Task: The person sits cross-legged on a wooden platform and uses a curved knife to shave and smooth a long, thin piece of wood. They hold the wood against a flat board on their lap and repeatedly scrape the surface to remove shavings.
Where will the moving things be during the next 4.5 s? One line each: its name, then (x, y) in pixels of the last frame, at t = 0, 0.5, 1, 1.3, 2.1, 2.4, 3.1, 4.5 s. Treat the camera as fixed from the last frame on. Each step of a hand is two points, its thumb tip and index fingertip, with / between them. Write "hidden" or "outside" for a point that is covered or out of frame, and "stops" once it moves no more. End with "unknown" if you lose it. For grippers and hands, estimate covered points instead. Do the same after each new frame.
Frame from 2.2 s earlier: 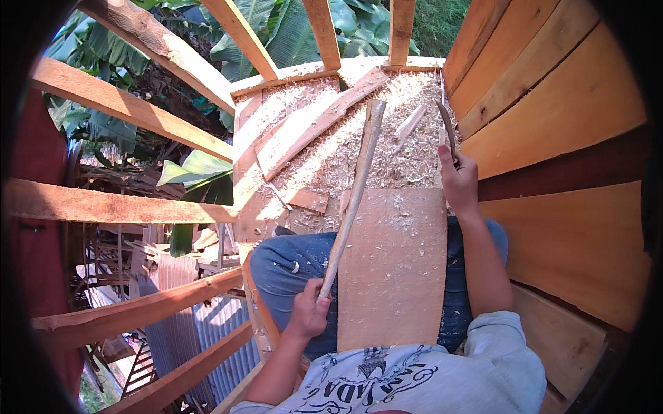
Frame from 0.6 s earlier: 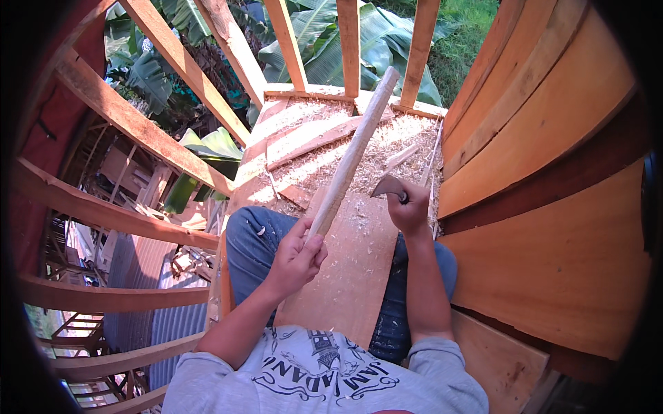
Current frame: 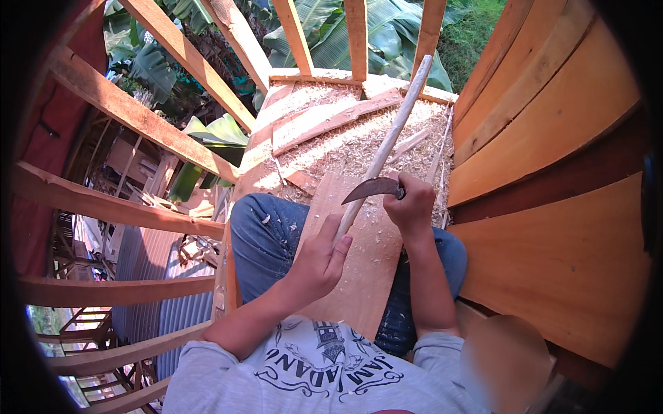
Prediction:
long thin wooden stick: (387, 147) (360, 140) (400, 175) (377, 138) (367, 129) (384, 148) (405, 155) (251, 200)
curved knife: (377, 187) (363, 183) (450, 147) (401, 167) (354, 202) (389, 173) (420, 153) (403, 166)
left hand: (348, 237)/(346, 227) (340, 224)/(342, 217) (362, 256)/(365, 245) (359, 223)/(361, 210) (364, 232)/(350, 225) (381, 247)/(367, 238) (393, 256)/(379, 243) (342, 188)/(347, 175)
right hand: (394, 176)/(397, 186) (379, 186)/(383, 191) (438, 158)/(437, 178) (373, 178)/(368, 194) (367, 200)/(375, 204) (398, 180)/(401, 188) (412, 173)/(413, 183) (378, 176)/(376, 196)

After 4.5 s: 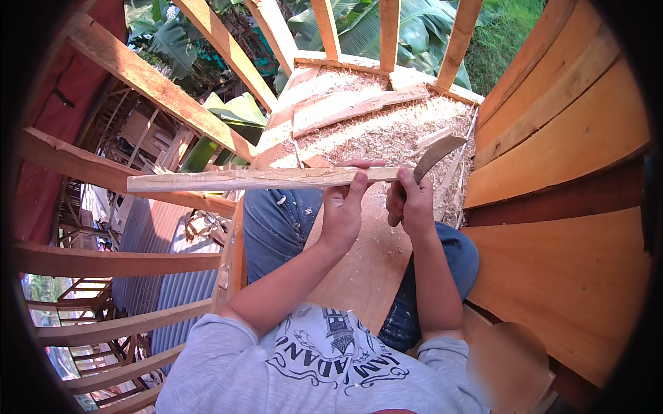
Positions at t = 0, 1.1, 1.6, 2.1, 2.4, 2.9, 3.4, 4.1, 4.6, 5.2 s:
long thin wooden stick: (269, 179) (347, 186) (362, 213) (346, 211) (356, 212) (355, 214) (352, 219) (355, 223) (353, 224) (342, 194)
curved knife: (428, 161) (367, 188) (417, 163) (372, 193) (425, 160) (388, 189) (379, 188) (400, 172) (382, 190) (431, 157)
left hand: (366, 176)/(372, 164) (339, 213)/(340, 219) (353, 246)/(352, 242) (342, 242)/(340, 239) (346, 255)/(342, 248) (348, 257)/(344, 248) (344, 253)/(344, 246) (344, 254)/(343, 248) (341, 254)/(337, 244) (329, 237)/(334, 228)
right hand: (402, 168)/(398, 189) (366, 199)/(400, 201) (413, 170)/(428, 189) (364, 204)/(404, 204) (411, 168)/(434, 189) (385, 192)/(417, 198) (371, 201)/(409, 204) (381, 191)/(412, 196) (390, 184)/(407, 196) (421, 169)/(417, 197)

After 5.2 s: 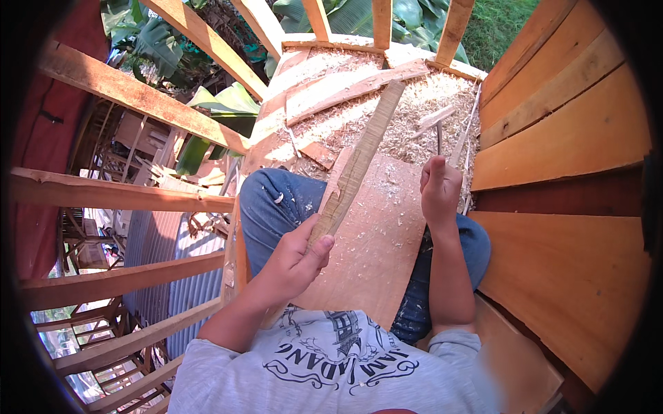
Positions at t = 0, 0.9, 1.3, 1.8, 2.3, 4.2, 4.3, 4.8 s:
long thin wooden stick: (344, 190) (371, 237) (347, 207) (350, 221) hidden (355, 223) (351, 226) (347, 225)
curved knife: (439, 143) (476, 121) (361, 206) (403, 160) (362, 211) (352, 229) (381, 197) (353, 223)
left hand: (333, 240)/(338, 227) (344, 271)/(343, 262) (335, 247)/(345, 241) (335, 255)/(345, 242) unknown
right hand: (429, 158)/(425, 186) (468, 134)/(464, 168) (364, 202)/(398, 200) (382, 182)/(401, 187) (383, 190)/(401, 195) (384, 200)/(395, 209) (380, 205)/(394, 210) (360, 225)/(385, 218)

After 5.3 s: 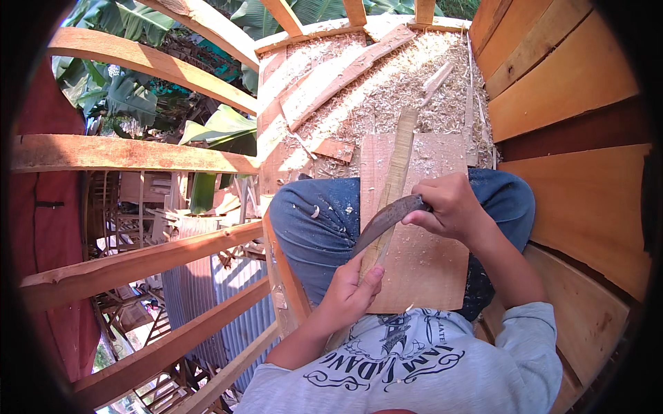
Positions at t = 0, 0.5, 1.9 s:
long thin wooden stick: (385, 214) (376, 217) (371, 210)
curved knife: (390, 215) (387, 195) (395, 207)
left hand: (379, 266)/(385, 253) (373, 261)/(380, 244) (365, 265)/(372, 270)
right hand: (412, 186)/(429, 187) (397, 200)/(412, 192) (394, 220)/(438, 198)

